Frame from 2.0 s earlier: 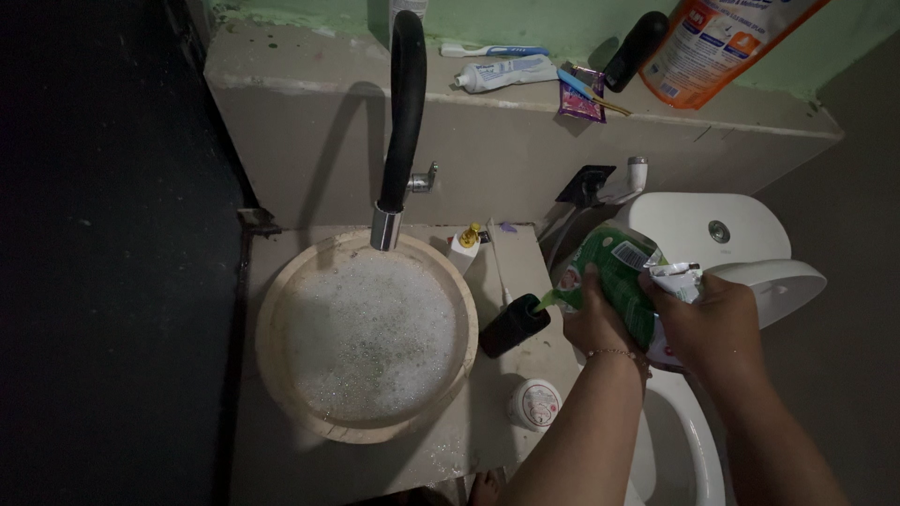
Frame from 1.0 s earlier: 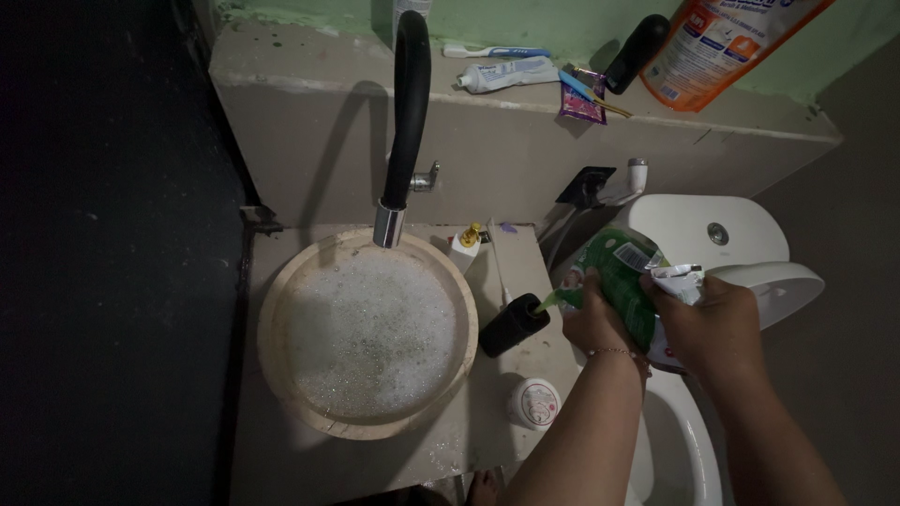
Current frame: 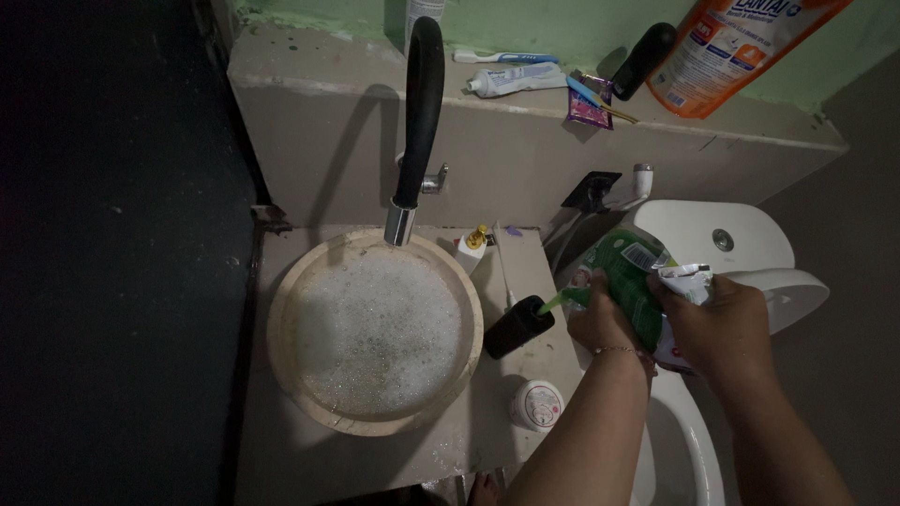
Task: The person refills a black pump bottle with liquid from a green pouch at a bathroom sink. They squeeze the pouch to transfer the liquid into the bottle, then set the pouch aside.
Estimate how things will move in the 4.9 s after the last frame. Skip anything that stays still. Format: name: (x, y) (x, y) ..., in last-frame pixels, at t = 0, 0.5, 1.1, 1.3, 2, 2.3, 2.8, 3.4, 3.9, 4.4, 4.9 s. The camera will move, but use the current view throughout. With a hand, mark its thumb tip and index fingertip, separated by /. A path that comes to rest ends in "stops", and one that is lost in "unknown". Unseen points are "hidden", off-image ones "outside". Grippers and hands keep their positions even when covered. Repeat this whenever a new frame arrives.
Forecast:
left hand: (600, 272)/(598, 281) (595, 270)/(607, 283) (603, 267)/(612, 277) (609, 268)/(621, 268) (610, 273)/(613, 278) (605, 262)/(613, 266) (599, 262)/(614, 278) stops

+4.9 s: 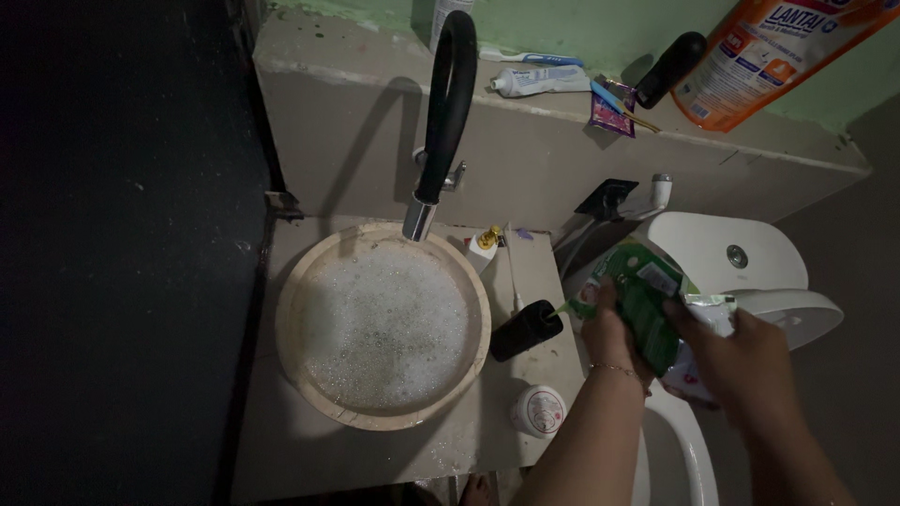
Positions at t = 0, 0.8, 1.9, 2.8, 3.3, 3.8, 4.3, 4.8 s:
green body wash refill pouch: (651, 315) (621, 330) (637, 356) (641, 354) (630, 352) (627, 352) stops
left hand: (601, 278)/(629, 283) (579, 293)/(604, 295) (609, 306)/(608, 310) (615, 307)/(612, 305) (608, 306)/(610, 305) (608, 306)/(607, 306) (605, 310)/(608, 319) (600, 309)/(600, 313)
right hand: (676, 310)/(682, 320) (638, 328)/(642, 333) (596, 292)/(598, 297) (594, 293)/(596, 306) stops

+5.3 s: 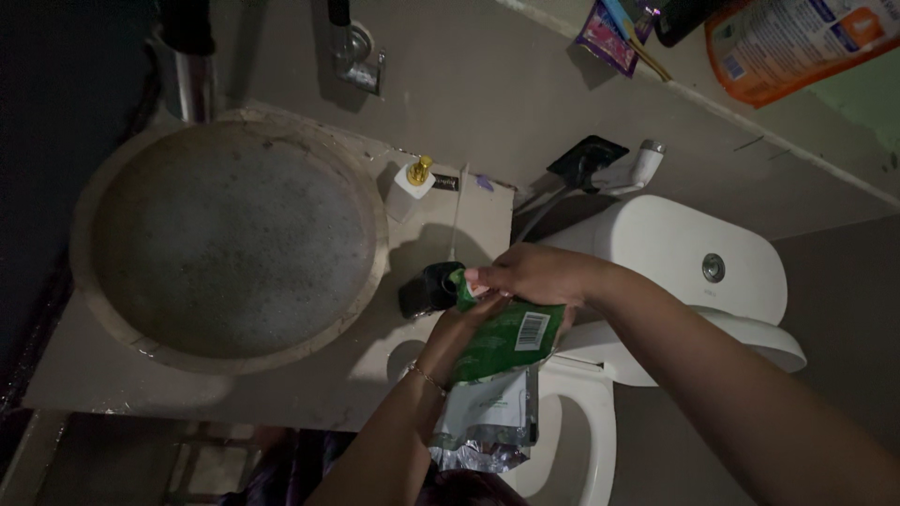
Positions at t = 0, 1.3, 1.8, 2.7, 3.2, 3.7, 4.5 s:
green body wash refill pouch: (499, 358) (512, 362) (511, 360) (515, 368) (513, 377) (499, 387) (442, 379)
left hand: (501, 292)/(509, 295) (505, 305)/(515, 313) (508, 305)/(518, 313) (510, 305)/(510, 320) (505, 306)/(500, 314) (488, 310)/(497, 327) (464, 347)/(446, 355)
right hand: (470, 275)/(481, 296) (475, 290)/(490, 302) (478, 291)/(485, 300) (482, 292)/(480, 295) (460, 285)/(473, 289) (456, 280)/(473, 287) (470, 331)/(479, 346)

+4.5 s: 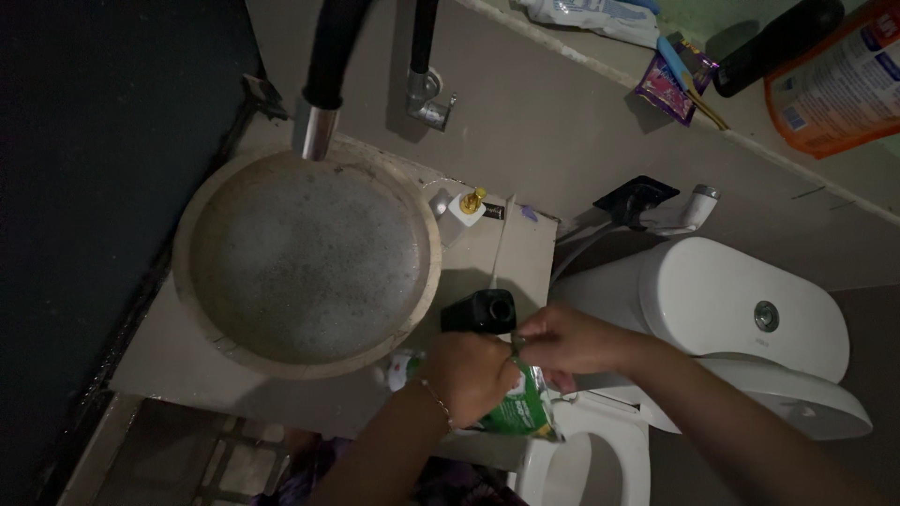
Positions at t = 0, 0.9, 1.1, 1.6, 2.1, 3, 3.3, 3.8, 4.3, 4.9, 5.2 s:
green body wash refill pouch: (492, 398) (506, 403) (501, 412) (486, 418) (505, 412) (485, 390) (507, 392) (530, 418) (539, 409) (559, 409) (578, 404)
left hand: (517, 369)/(498, 375) (524, 363)/(497, 375) (527, 382)/(501, 386) (522, 403)/(498, 400) (525, 386)/(500, 389) (503, 369)/(486, 365) (514, 399)/(508, 374) (483, 481)/(497, 396) (526, 441)/(528, 422) (570, 373)/(576, 395) (564, 360)/(566, 359)
right hand: (521, 354)/(528, 369) (531, 344)/(533, 368) (548, 358)/(550, 371) (536, 391)/(547, 398) (557, 382)/(567, 407) (519, 373)/(514, 368) (553, 359)/(541, 360) (553, 327)/(544, 333) (541, 308)/(535, 318) (529, 308)/(533, 316) (531, 304)/(534, 314)

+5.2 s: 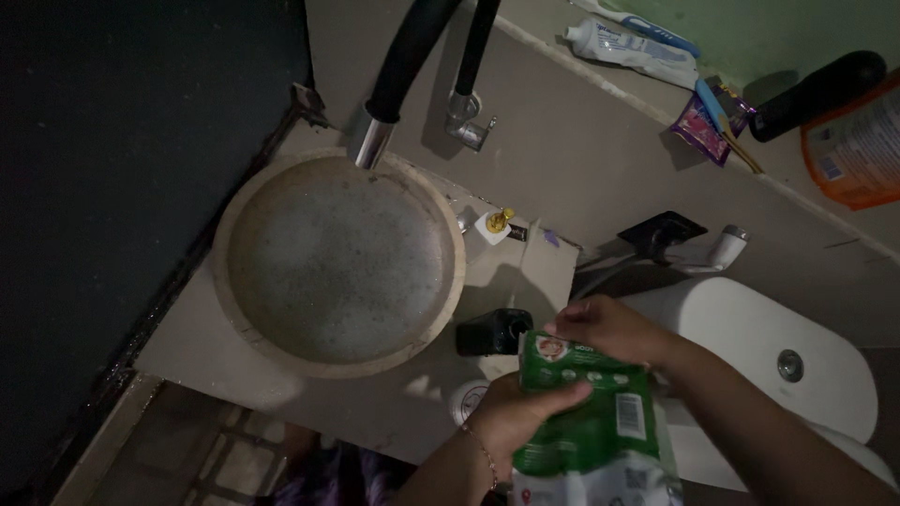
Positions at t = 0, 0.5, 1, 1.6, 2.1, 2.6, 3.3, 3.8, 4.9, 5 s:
green body wash refill pouch: (591, 433) (599, 428) (607, 423) (612, 411) (609, 410) (602, 413) (590, 417) (581, 416) (582, 399) (589, 403)
left hand: (581, 385)/(583, 386) (575, 356)/(572, 367) (574, 353)/(578, 362) (568, 345)/(579, 365) (560, 352)/(578, 367) (544, 337)/(570, 368) (533, 345)/(563, 386) (535, 341)/(561, 374) (527, 460)/(530, 435) (527, 456)/(528, 429)
right hand: (549, 329)/(551, 340) (544, 329)/(552, 344) (539, 328)/(554, 347) (549, 339)/(552, 349) (560, 346)/(551, 343) (558, 346)/(551, 347) (545, 340)/(545, 357) (533, 340)/(540, 356) (687, 331)/(662, 320) (720, 340)/(678, 320)

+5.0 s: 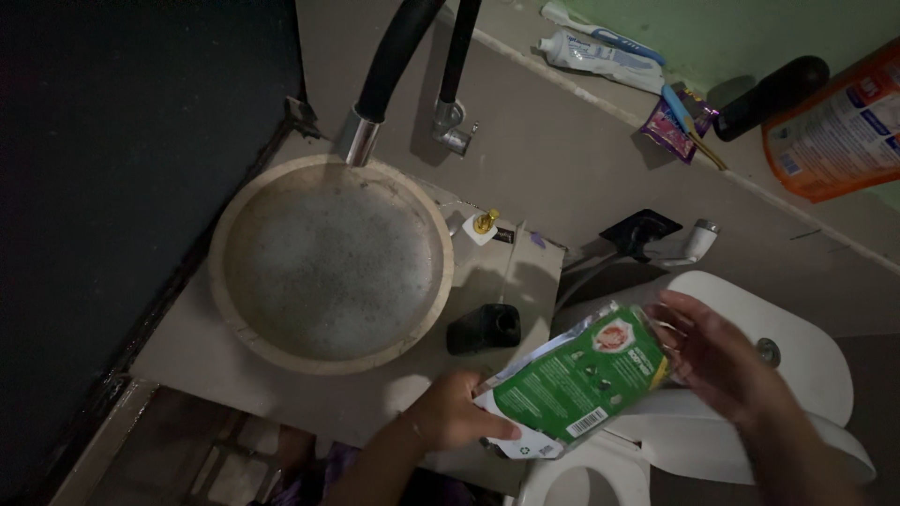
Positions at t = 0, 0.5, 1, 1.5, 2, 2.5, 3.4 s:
green body wash refill pouch: (571, 384) (588, 306) (592, 301) (597, 310) (586, 338) (578, 376) (589, 401)
left hand: (515, 436)/(516, 412) (538, 406)/(541, 367) (533, 380)/(535, 357) (524, 387)/(511, 367) (535, 408)/(535, 391) (549, 423)/(549, 413) (566, 437)/(573, 412)
right hand: (689, 317)/(652, 303) (574, 377)/(566, 363) (558, 404)/(555, 379) (569, 384)/(563, 363) (577, 403)/(569, 389) (594, 419)/(586, 409) (621, 411)/(613, 411)

